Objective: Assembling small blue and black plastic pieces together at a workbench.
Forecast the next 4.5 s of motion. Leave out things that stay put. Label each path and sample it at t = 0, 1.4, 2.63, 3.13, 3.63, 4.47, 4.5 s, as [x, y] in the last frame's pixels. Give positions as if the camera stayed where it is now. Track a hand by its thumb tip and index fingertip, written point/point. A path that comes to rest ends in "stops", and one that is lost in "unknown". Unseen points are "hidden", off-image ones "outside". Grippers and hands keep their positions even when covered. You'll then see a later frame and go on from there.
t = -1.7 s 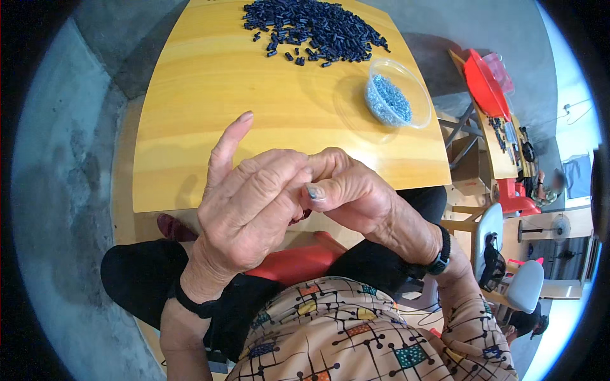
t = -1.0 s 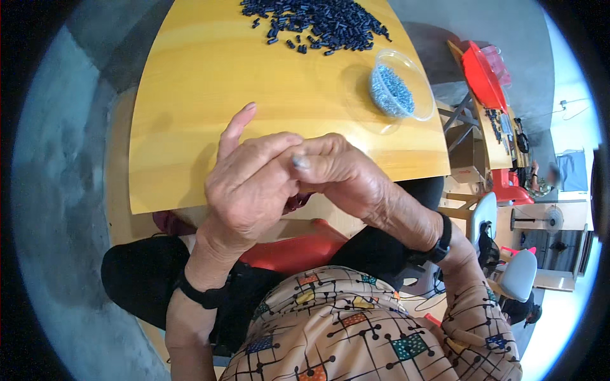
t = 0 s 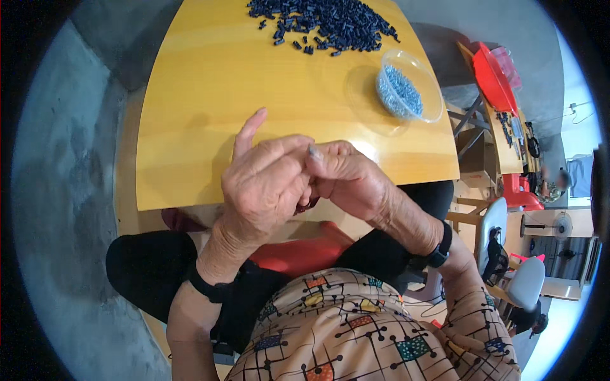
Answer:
small black plastic assembly: hidden [351, 187] [472, 126] [462, 115] hidden hidden hidden
left hand: [308, 164]/[303, 158] [338, 192]/[345, 176] [316, 146]/[318, 137] [317, 147]/[319, 139] unknown
right hand: [312, 151]/[304, 180] [369, 174]/[343, 196] [463, 126]/[461, 124] [462, 119]/[460, 117] [477, 85]/[470, 71] [343, 70]/[334, 57] [343, 70]/[334, 58]

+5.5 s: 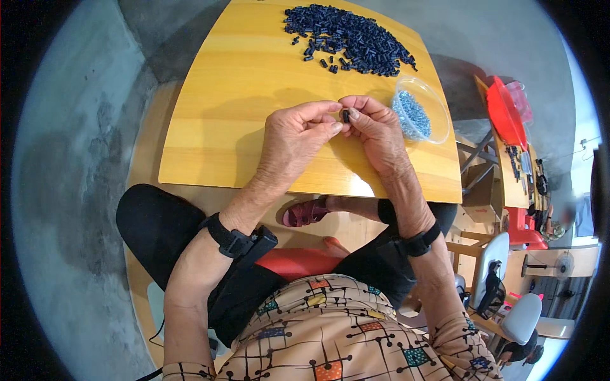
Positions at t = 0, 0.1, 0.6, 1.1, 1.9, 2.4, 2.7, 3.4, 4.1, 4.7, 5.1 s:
black plastic sleeve piece: [345, 116] [346, 117] [338, 115] [335, 122] [319, 118] [318, 118] [318, 117] [335, 122] [342, 126] [362, 142] [364, 142]
left hand: [336, 125]/[337, 107] [343, 126]/[344, 109] [332, 116]/[336, 110] [327, 126]/[328, 118] [311, 119]/[312, 115] [311, 123]/[313, 116] [310, 122]/[312, 113] [325, 128]/[328, 121] [335, 131]/[339, 122] [353, 145]/[355, 139] [353, 146]/[357, 138]
right hand: [350, 110]/[342, 104] [350, 111]/[341, 104] [347, 120]/[337, 104] [338, 127]/[333, 111] [337, 87]/[332, 75] [335, 57]/[335, 55] [339, 57]/[340, 55] [411, 100]/[413, 92] [414, 100]/[412, 99] [424, 96]/[418, 99] [428, 95]/[419, 96]

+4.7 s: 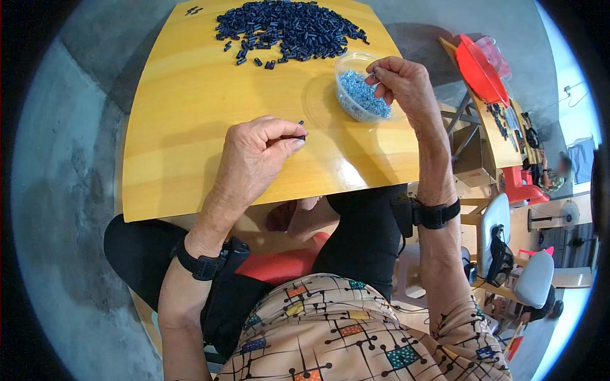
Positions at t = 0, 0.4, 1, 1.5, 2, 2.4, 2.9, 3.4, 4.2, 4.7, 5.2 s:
black plastic sleeve piece: [300, 138] [302, 138] [301, 130] [304, 130] [303, 134] [304, 133] [304, 127] [311, 120] [309, 132] [312, 131] hidden
left hand: [298, 143]/[300, 135] [298, 143]/[301, 134] [299, 135]/[302, 126] [301, 136]/[304, 128] [298, 140]/[303, 130] [300, 139]/[304, 129] [303, 133]/[305, 124] [310, 125]/[311, 119] [308, 137]/[309, 130] [311, 137]/[312, 130] [316, 125]/[318, 121]
right hand: [376, 69]/[370, 73] [379, 67]/[370, 70] [380, 68]/[375, 66] [362, 83]/[358, 73] [352, 90]/[354, 86] [353, 94]/[353, 90] [369, 64]/[366, 76] [381, 73]/[381, 61] [362, 94]/[367, 92] [374, 82]/[369, 84] [374, 77]/[369, 78]

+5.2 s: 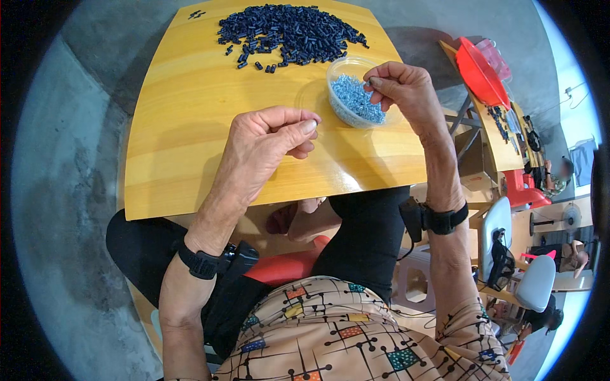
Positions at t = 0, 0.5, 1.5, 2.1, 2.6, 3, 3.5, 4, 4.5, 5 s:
black plastic sleeve piece: hidden hidden hidden [318, 124] [307, 138] [302, 143] [303, 143] [303, 144] [283, 131] [273, 133]
small silvery-blue spring: [367, 83] [374, 86] [320, 126] [322, 123] [316, 124] [311, 128] [314, 129] [312, 134] [287, 118] [275, 120]
left hand: [312, 128]/[315, 124] [315, 137]/[316, 136] [312, 134]/[310, 136] [313, 131]/[316, 131] [298, 124]/[311, 133] [292, 127]/[308, 137] [305, 134]/[303, 127] [300, 134]/[304, 142] [279, 121]/[288, 129] [267, 123]/[277, 126]
right hand: [372, 80]/[366, 81] [379, 84]/[374, 84] [325, 126]/[321, 123] [329, 123]/[322, 118] [325, 123]/[326, 117] [324, 124]/[325, 117] [327, 131]/[328, 126] [323, 134]/[323, 127] [381, 87]/[382, 87] [388, 87]/[378, 85]

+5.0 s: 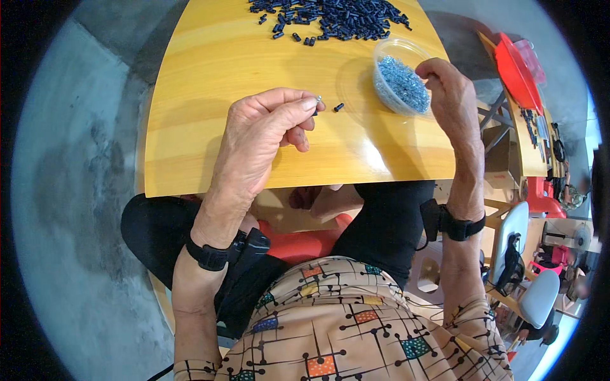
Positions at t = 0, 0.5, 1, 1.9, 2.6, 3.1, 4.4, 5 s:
black plastic sleeve piece: [315, 112] [324, 112] [320, 108] [303, 115] [292, 110] [301, 112] [296, 113] [293, 116]
small silvery-blue spring: [318, 99] [327, 100] [352, 90] [315, 115] [314, 114] [311, 113] [301, 112] [297, 116]
left hand: [310, 102]/[319, 105] [318, 102]/[328, 106] [307, 103]/[321, 101] [295, 111]/[299, 106] [282, 108]/[288, 102] [290, 111]/[295, 104] [283, 109]/[290, 103] [278, 113]/[287, 108]
right hand: [433, 76]/[424, 72] [368, 107]/[366, 87] [360, 85]/[349, 82] [323, 114]/[315, 107] [323, 111]/[307, 106] [313, 113]/[311, 107] [310, 104]/[303, 100] [347, 111]/[343, 104]

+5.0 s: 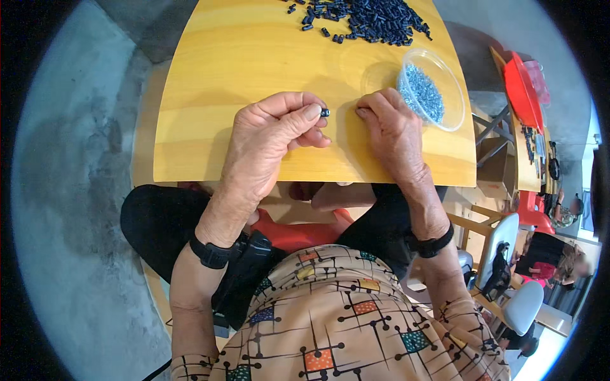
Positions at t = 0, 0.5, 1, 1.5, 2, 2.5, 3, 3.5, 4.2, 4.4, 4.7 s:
black plastic sleeve piece: [324, 112] [326, 115] [328, 114] [328, 115] [328, 117] [327, 122] [328, 123] [325, 114] [328, 121] [329, 123] [330, 128]
black plastic plunger piece: hidden [348, 112] [343, 113] [341, 116] [341, 118] [335, 121] [334, 123] [332, 114] [335, 121] [334, 123] [336, 128]
left hand: [311, 107]/[318, 103] [315, 112]/[322, 108] [317, 110]/[322, 105] [317, 113]/[321, 104] [316, 114]/[320, 106] [317, 116]/[319, 110] [321, 119]/[320, 114] [318, 112]/[324, 102] [314, 127]/[321, 108] [315, 130]/[321, 112] [311, 135]/[324, 117]
right hand: [369, 112]/[366, 104] [362, 112]/[343, 99] [358, 118]/[341, 101] [358, 121]/[340, 106] [355, 121]/[340, 108] [345, 125]/[332, 112] [343, 128]/[331, 122] [341, 120]/[325, 105] [347, 123]/[331, 116] [346, 125]/[331, 117] [350, 118]/[324, 125]

